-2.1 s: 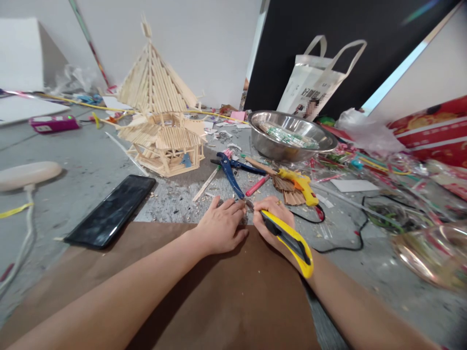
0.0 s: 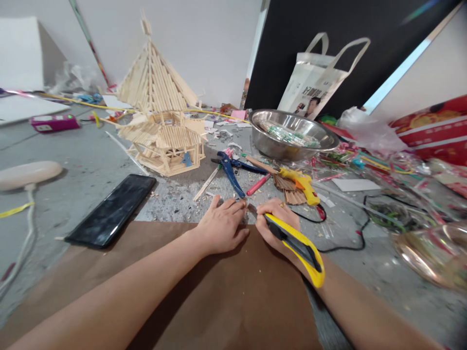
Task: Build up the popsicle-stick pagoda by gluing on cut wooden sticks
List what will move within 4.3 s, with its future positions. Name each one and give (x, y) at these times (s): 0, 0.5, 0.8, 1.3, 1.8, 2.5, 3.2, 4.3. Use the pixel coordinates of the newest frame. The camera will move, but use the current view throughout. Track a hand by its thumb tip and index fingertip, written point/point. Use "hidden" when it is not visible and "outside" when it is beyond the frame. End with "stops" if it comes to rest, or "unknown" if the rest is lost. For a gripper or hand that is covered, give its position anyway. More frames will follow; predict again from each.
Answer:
yellow utility knife: (293, 245) (299, 249) (301, 243) (293, 237) (291, 238) (293, 241) (273, 231) (270, 225)
left hand: (249, 230)/(250, 214) (249, 230)/(251, 211) (250, 231)/(250, 213) (249, 231)/(249, 214) (249, 230)/(250, 215) (249, 230)/(249, 214) (246, 230)/(250, 210) (236, 213)/(237, 212)
right hand: (261, 216)/(259, 216) (263, 218)/(261, 219) (265, 214)/(263, 214) (262, 210)/(259, 210) (260, 212)/(259, 211) (262, 215)/(260, 214) (271, 207)/(258, 199) (279, 191)/(271, 189)

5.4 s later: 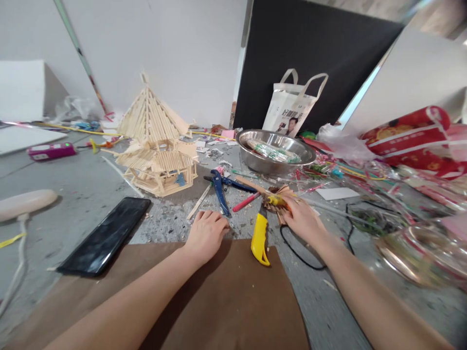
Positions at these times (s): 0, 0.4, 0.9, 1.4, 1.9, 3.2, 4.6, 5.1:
yellow hot glue gun: (280, 201) (288, 202) (296, 196) (298, 188) (290, 193) (277, 189) (281, 194) (281, 194)
right hand: (287, 211)/(278, 197) (289, 215)/(302, 202) (304, 204)/(304, 200) (305, 198)/(306, 193) (297, 203)/(300, 201) (275, 201)/(276, 202) unknown

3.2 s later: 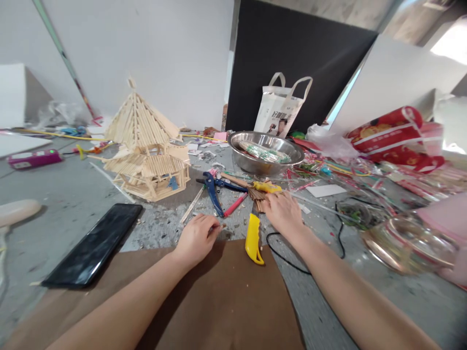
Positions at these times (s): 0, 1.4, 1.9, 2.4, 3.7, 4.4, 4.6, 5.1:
short wooden stick piece: (222, 227) (225, 231) (224, 228) (219, 222) (204, 261) (201, 256) (199, 257) (201, 262)
left hand: (219, 226)/(217, 231) (223, 229)/(219, 235) (223, 228)/(220, 233) (218, 224)/(217, 228) (200, 259)/(200, 260) (199, 256)/(197, 260) (196, 257)/(194, 264) (199, 263)/(196, 277)

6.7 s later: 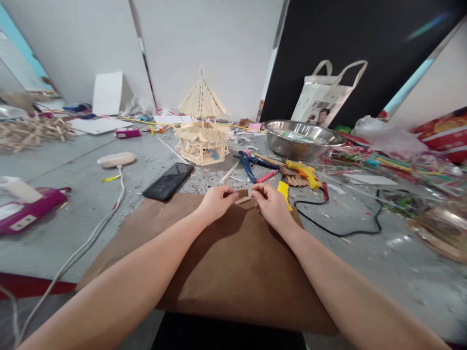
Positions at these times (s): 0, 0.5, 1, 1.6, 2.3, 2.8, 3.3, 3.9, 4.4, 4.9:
left hand: (238, 195)/(234, 201) (238, 196)/(234, 201) (237, 198)/(234, 203) (237, 198)/(236, 201) (240, 195)/(237, 198) (242, 200)/(240, 205) (245, 198)/(241, 202) (243, 201)/(239, 206) (237, 204)/(237, 208) (232, 204)/(235, 201)
right hand: (253, 193)/(250, 191) (250, 200)/(248, 203) (251, 199)/(245, 197) (251, 199)/(244, 198) (248, 195)/(250, 198) (243, 204)/(244, 204) (249, 195)/(250, 194) (249, 192)/(250, 194) (256, 189)/(256, 190) (258, 189)/(261, 194)

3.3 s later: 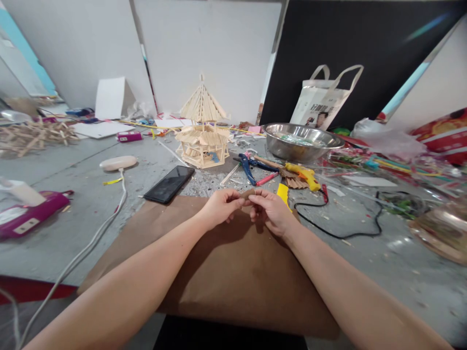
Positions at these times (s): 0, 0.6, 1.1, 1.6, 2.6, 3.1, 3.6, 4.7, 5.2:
yellow utility knife: (282, 193) (282, 193) (282, 193) (282, 193) (282, 193) (282, 193) (283, 199) (300, 191) (304, 191)
short wooden stick piece: (246, 199) (246, 200) (244, 204) (244, 205) (259, 201) (260, 199) (261, 195) stops
left hand: (245, 201)/(241, 204) (243, 204)/(239, 208) (237, 207)/(237, 211) (232, 207)/(236, 204) (261, 211)/(257, 206) (263, 211)/(260, 203) stops
right hand: (249, 197)/(250, 197) (249, 195)/(250, 197) (255, 191)/(256, 192) (258, 192)/(261, 196) (258, 196)/(258, 197) (267, 193)/(261, 186) (288, 191)/(276, 186) (270, 187)/(269, 186) (272, 187)/(268, 187)

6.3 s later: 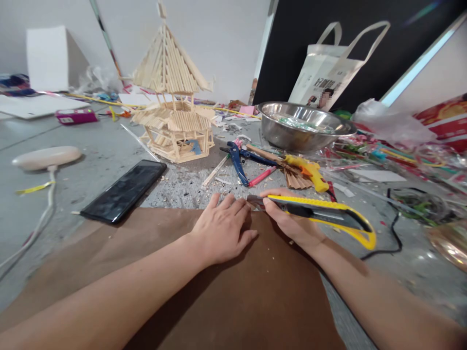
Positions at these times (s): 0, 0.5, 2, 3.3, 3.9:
yellow utility knife: (318, 214) (319, 222) (326, 223) (331, 226) (338, 222)
right hand: (265, 199)/(259, 197) (268, 204)/(261, 201) (270, 205)/(265, 202) (274, 207)/(266, 204) (273, 207)/(268, 206)

